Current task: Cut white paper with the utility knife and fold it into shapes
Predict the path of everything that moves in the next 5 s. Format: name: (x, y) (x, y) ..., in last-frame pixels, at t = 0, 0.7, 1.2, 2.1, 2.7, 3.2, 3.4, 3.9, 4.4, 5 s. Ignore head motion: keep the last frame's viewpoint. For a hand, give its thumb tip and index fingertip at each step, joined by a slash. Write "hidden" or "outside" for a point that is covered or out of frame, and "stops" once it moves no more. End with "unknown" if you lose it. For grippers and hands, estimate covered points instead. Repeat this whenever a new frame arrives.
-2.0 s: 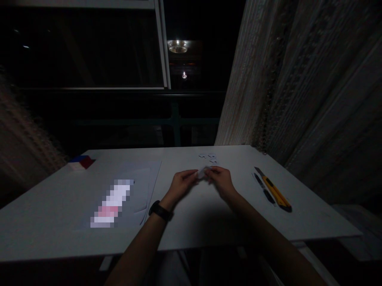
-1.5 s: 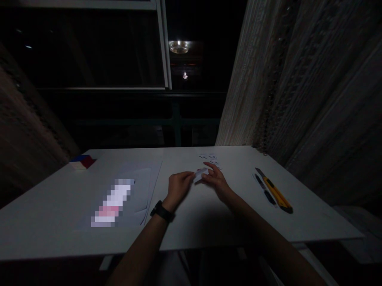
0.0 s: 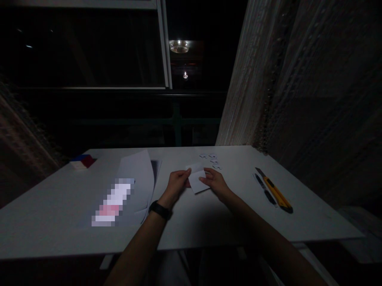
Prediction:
folded white paper: (199, 180) (200, 181) (200, 176) (202, 178) (201, 186) (207, 186) (208, 187) (208, 186) (206, 186) (198, 181)
left hand: (192, 170)/(193, 178) (200, 181)/(196, 175) (194, 172)/(196, 175) (202, 192)/(201, 183) (195, 173)/(192, 173) (194, 175)/(193, 177) (196, 177)/(195, 178) (193, 177)/(193, 172) (190, 172)/(189, 167) (194, 173)/(191, 176)
right hand: (200, 178)/(202, 171) (205, 171)/(207, 180) (204, 170)/(206, 177) (209, 168)/(212, 175) (200, 174)/(203, 171) (205, 180)/(203, 177) (205, 181)/(203, 178) (207, 181)/(201, 172) (206, 179)/(202, 176) (202, 175)/(198, 171)

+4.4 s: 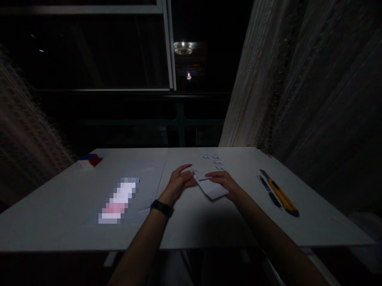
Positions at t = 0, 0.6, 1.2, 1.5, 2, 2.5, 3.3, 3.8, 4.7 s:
folded white paper: (210, 187) (202, 182) (196, 187) (197, 187) (198, 185) (195, 183) (195, 180) (200, 183) (202, 183)
left hand: (194, 173)/(192, 168) (198, 173)/(195, 177) (197, 175)/(196, 171) (195, 174)/(196, 168) (198, 176)/(200, 169) (194, 171)/(193, 166) (194, 171)/(194, 166) (200, 176)/(203, 173) (201, 176)/(205, 174)
right hand: (210, 180)/(206, 177) (205, 176)/(201, 171) (201, 185)/(199, 178) (201, 183)/(199, 177) (200, 184)/(199, 178) (202, 180)/(201, 178) (197, 182)/(198, 180) (206, 176)/(204, 169) (209, 173)/(207, 173)

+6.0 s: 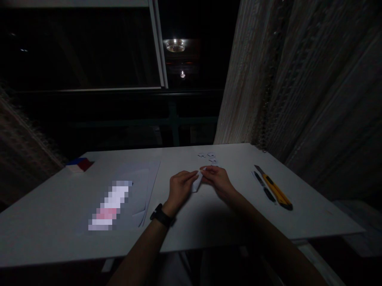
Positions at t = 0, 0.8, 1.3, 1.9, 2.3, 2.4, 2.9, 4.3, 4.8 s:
right hand: (202, 172)/(202, 170) (203, 172)/(203, 171) (203, 171)/(204, 170) (205, 172)/(207, 172) (205, 172)/(207, 172) (205, 172)/(207, 173) (202, 171)/(203, 174) (196, 178)/(199, 182) (198, 174)/(202, 181)

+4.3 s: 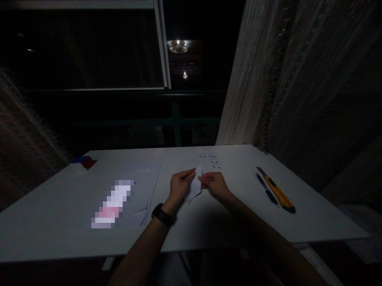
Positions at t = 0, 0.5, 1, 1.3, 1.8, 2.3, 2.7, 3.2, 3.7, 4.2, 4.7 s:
folded white paper: (195, 185) (197, 187) (196, 188) (194, 196) (191, 196) (191, 197) (190, 196) (190, 192) (192, 193) (190, 191) (187, 187)
left hand: (196, 174)/(195, 170) (197, 176)/(195, 176) (195, 176)/(193, 176) (196, 175)/(193, 179) (192, 172)/(190, 177) (191, 171)/(190, 172) (189, 170)/(189, 172) (188, 168)/(188, 171) (191, 169)/(190, 171) (193, 173)/(190, 174) (187, 170)/(184, 172)
right hand: (198, 178)/(201, 183) (200, 175)/(204, 182) (199, 178)/(203, 185) (196, 184)/(202, 190) (194, 186)/(199, 192) (194, 189)/(199, 194) (194, 187)/(199, 193) (195, 183)/(201, 193) (196, 182)/(195, 185) stops

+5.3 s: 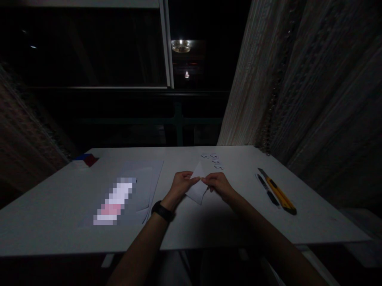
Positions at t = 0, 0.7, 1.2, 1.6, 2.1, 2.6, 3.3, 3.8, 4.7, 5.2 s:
folded white paper: (198, 184) (194, 205) (194, 211) (193, 210) (192, 208) (195, 199) (196, 200) (195, 203) (195, 183) (196, 181)
left hand: (202, 179)/(198, 177) (204, 203)/(201, 202) (204, 209)/(198, 207) (203, 209)/(193, 206) (200, 206)/(196, 204) (204, 191)/(197, 189) (203, 189)/(191, 190) (205, 192)/(192, 192) (193, 172)/(194, 177) (197, 175)/(199, 173)
right hand: (201, 179)/(204, 183) (209, 201)/(199, 184) (211, 203)/(201, 188) (211, 198)/(206, 185) (212, 189)/(213, 178) (202, 180)/(207, 183) (199, 184)/(207, 184) (202, 182)/(208, 183) (200, 181)/(201, 170) (204, 176)/(202, 172)

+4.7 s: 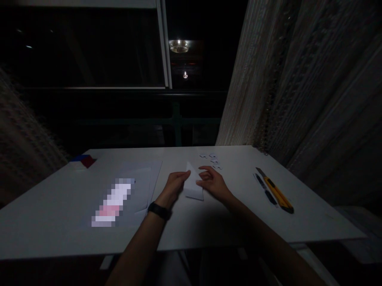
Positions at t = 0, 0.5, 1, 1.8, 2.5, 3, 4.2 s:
folded white paper: (193, 184) (195, 181) (197, 186) (192, 193) (191, 198) (193, 191) (199, 189)
left hand: (192, 172)/(193, 178) (196, 175)/(198, 173) (197, 182)/(198, 180) (194, 180)/(195, 179) (200, 187)/(197, 187) (196, 178)/(195, 180) (198, 179)/(197, 181)
right hand: (198, 181)/(200, 170) (202, 176)/(200, 172) (204, 178)/(202, 174) (209, 181)/(204, 181) (199, 183)/(202, 186) (207, 170)/(208, 176) (203, 174)/(205, 174)

